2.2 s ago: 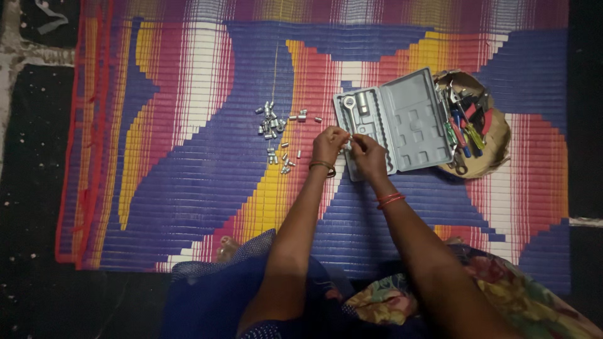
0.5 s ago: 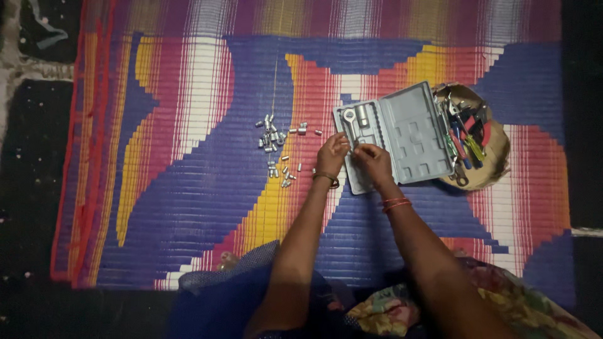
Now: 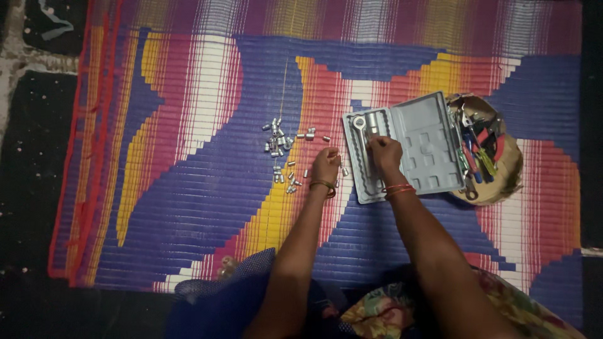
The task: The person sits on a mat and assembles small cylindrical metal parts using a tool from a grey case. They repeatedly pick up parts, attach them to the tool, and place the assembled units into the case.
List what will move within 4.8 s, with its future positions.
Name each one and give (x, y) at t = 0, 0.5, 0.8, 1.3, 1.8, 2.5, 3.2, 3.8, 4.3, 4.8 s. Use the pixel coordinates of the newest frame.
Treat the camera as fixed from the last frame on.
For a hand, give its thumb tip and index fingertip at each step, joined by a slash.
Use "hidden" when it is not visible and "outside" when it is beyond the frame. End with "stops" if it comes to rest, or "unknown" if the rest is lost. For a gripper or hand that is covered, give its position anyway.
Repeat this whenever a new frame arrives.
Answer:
small silver socket: (371, 140) (371, 147) (372, 152) (372, 158) (356, 151) (375, 142) (374, 138) (376, 133) (372, 137) (374, 131)
left hand: (339, 158)/(335, 150) (330, 156)/(330, 150) (331, 160)/(341, 149) (334, 162)/(335, 157) (355, 146)/(354, 144) (360, 157)/(355, 141) stops
right hand: (372, 140)/(371, 140) (371, 147)/(374, 143) (373, 154)/(375, 152) (375, 157)/(373, 155) (358, 154)/(358, 149) (377, 141)/(378, 141) (379, 139)/(381, 135) (383, 130)/(381, 128) stops

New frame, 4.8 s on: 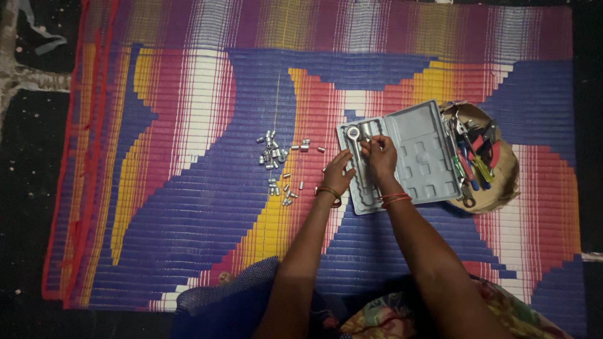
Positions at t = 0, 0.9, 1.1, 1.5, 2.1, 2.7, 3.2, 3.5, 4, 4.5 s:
small silver socket: (367, 140) (365, 155) (365, 155) (367, 155) (363, 160) (365, 163) (364, 164) (357, 160) (347, 165) (361, 166)
short silver socket: hidden hidden hidden hidden hidden hidden hidden (322, 150) (341, 159) (346, 160)
left hand: (354, 171)/(352, 155) (354, 170)/(352, 154) (353, 169)/(351, 153) (287, 151)/(295, 144) (290, 162)/(295, 148) (280, 159)/(285, 150) (288, 159)/(287, 159) (326, 157)/(324, 147) (343, 161)/(343, 155) (346, 164)/(346, 155)
right hand: (375, 140)/(373, 138) (365, 154)/(367, 153) (365, 154)/(367, 152) (366, 155)/(368, 153) (364, 160)/(364, 157) (370, 164)/(367, 161) (368, 162)/(365, 161) (357, 160)/(357, 155) (349, 168)/(346, 164) (363, 165)/(364, 163)

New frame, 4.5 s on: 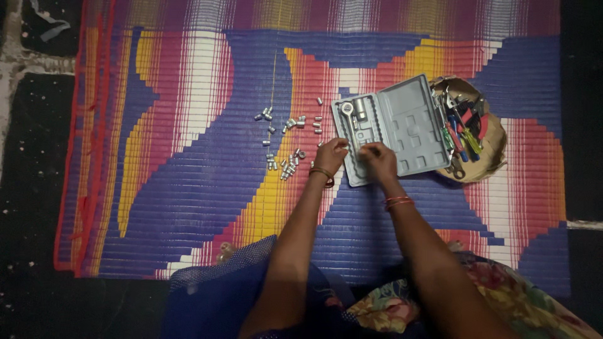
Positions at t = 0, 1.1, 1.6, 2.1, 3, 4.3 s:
short silver socket: (346, 147) (328, 149) (319, 144) stops
left hand: (346, 150)/(346, 142) (329, 152)/(329, 146) (318, 145)/(318, 141) (308, 144)/(308, 141) (310, 150)/(311, 146) (303, 152)/(307, 146)

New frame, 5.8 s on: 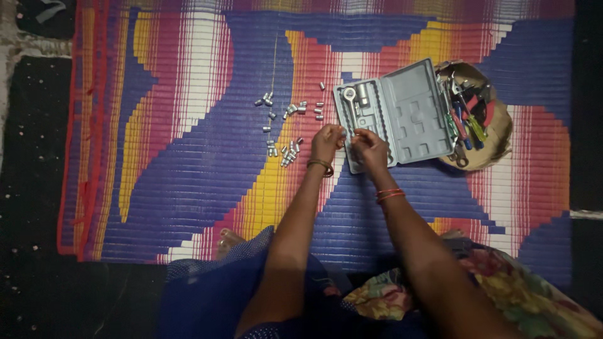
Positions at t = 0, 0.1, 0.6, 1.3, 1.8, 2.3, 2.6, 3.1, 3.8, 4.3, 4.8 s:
small silver socket: (352, 135) (347, 137) (353, 138) (359, 149) (355, 154) stops
wide silver socket: (302, 105) (302, 105) (302, 105) (302, 105) (302, 105) (302, 105) (302, 105) (302, 105) (302, 105) (322, 124) (346, 124)
left hand: (340, 127)/(343, 130) (341, 129)/(342, 133) (352, 133)/(346, 139) (338, 137)/(338, 139) (343, 144)/(345, 147) (343, 145)/(345, 150) (332, 138)/(332, 137) (295, 125)/(297, 122) (304, 122)/(307, 114) (331, 130)/(327, 121) (354, 128)/(351, 118)
right hand: (354, 140)/(355, 132) (351, 140)/(352, 130) (354, 142)/(354, 135) (360, 154)/(363, 146) (356, 159)/(358, 150) (354, 157)/(356, 155) (364, 157)/(365, 147) (373, 151)/(374, 146) (373, 150)/(373, 148) (372, 146)/(374, 144) (358, 126)/(353, 123)

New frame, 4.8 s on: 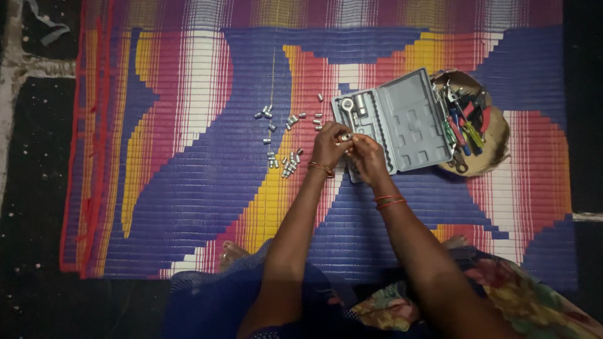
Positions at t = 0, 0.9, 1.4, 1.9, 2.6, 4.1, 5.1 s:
wide silver socket: (345, 137) (350, 137) (350, 137) (353, 129) (345, 125) stops
left hand: (353, 141)/(350, 131) (348, 141)/(351, 131) (351, 142)/(349, 135) (347, 128)/(349, 122) (336, 119)/(348, 118) (329, 117)/(344, 127) (335, 121)/(339, 122)
right hand: (357, 139)/(352, 136) (353, 138)/(350, 135) (353, 137)/(354, 137) (356, 131)/(353, 127) (351, 129)/(349, 122) (347, 137)/(344, 127) (346, 134)/(350, 122)

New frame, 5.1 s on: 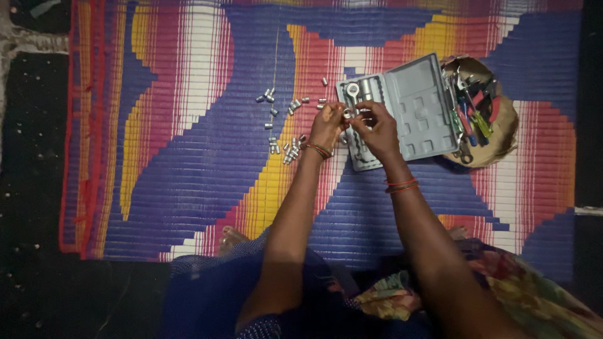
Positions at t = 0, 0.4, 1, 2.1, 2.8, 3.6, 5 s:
wide silver socket: (348, 114) (351, 121) (352, 127) (361, 144) (359, 146) stops
left hand: (340, 106)/(344, 107) (342, 113)/(348, 118) (343, 119)/(348, 128) (348, 130)/(348, 140) (349, 132)/(348, 143) (350, 135)/(349, 144) (350, 153)/(355, 142)
right hand: (352, 120)/(357, 108) (349, 127)/(354, 117) (350, 132)/(351, 120) (363, 147)/(363, 138) (359, 149)/(360, 152) (357, 149)/(356, 148) (358, 159)/(359, 149)

